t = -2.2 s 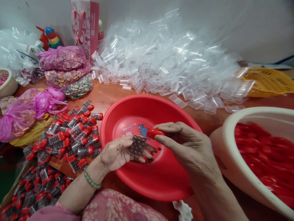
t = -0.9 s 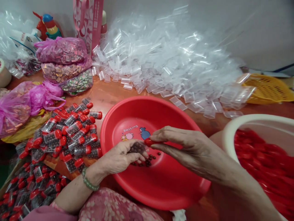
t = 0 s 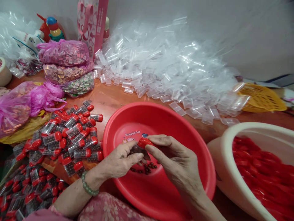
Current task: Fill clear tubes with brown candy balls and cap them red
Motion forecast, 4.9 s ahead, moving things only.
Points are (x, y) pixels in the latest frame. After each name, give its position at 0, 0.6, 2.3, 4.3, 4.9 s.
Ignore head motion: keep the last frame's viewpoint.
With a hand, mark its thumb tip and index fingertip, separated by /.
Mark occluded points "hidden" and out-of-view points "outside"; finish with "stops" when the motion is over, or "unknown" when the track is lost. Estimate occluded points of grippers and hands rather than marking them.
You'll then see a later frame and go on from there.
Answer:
red plastic basin: (159, 160) (159, 160) (159, 160) (136, 126) (136, 128)
clear candy tube: hidden hidden hidden (179, 132) (139, 130)
left hand: (147, 156)/(150, 154) (148, 152)/(146, 157) (65, 122)/(62, 120) (99, 132)/(87, 115) (103, 137)/(93, 116)
right hand: (148, 146)/(149, 143) (133, 162)/(142, 143) (171, 141)/(168, 137) (178, 129)/(183, 128) (145, 138)/(139, 138)

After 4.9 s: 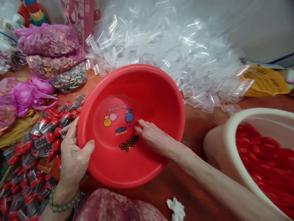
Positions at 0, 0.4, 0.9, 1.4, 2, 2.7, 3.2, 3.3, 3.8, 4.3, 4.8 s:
red plastic basin: (131, 126) (138, 123) (148, 120) (151, 119) (154, 121) (154, 126) (149, 141) stops
clear candy tube: (136, 125) (145, 131) (128, 148) (122, 161) (120, 154) (121, 150) (134, 136) (139, 135) (141, 136) (133, 136) (131, 133)
left hand: (95, 138)/(83, 115) (104, 138)/(95, 111) (115, 137)/(114, 106) (117, 139)/(116, 108) (119, 133)/(115, 109) (115, 131)/(110, 110) (104, 128)/(91, 112) (114, 133)/(102, 113) (147, 144)/(150, 131) (139, 142)/(143, 137) (137, 139)/(140, 136)
right hand: (143, 132)/(137, 132) (150, 130)/(148, 135) (136, 150)/(130, 149) (127, 161)/(117, 160) (123, 162)/(118, 157) (123, 160)/(114, 151) (137, 144)/(124, 132) (144, 141)/(129, 129) (147, 145)/(134, 124) (144, 138)/(132, 128) (143, 128)/(136, 121)

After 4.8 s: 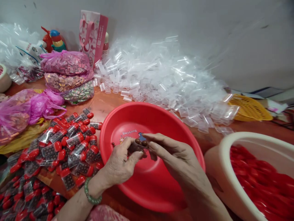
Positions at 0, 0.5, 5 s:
left hand: (143, 152)/(145, 150) (145, 153)/(143, 150) (147, 161)/(153, 157)
right hand: (148, 142)/(142, 136) (146, 149)/(151, 149) (150, 158)/(154, 160)

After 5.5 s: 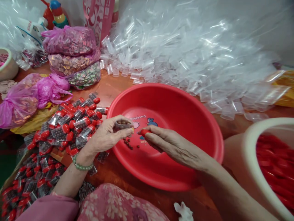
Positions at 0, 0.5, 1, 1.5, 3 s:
clear candy tube: (123, 125) (140, 136) (145, 141) (138, 135) (138, 144)
red tube cap: (145, 132) (170, 125) (165, 132) (173, 133) (144, 139)
left hand: (136, 131)/(134, 128) (157, 141)/(152, 136) (161, 145)/(156, 145) (162, 140)/(157, 138) (165, 161)/(148, 158)
right hand: (144, 135)/(145, 143) (174, 122)/(167, 121) (172, 128)/(166, 128) (166, 135)/(174, 131) (142, 142)/(147, 140)

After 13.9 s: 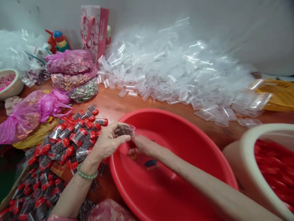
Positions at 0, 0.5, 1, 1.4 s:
clear candy tube: (124, 131) (128, 136) (133, 141) (142, 143)
left hand: (133, 137)/(131, 130) (137, 145)/(135, 132) (142, 153)/(142, 138) (149, 152)/(150, 143)
right hand: (131, 152)/(129, 147) (138, 140)/(138, 142) (141, 134)/(142, 136) (157, 139)/(158, 140)

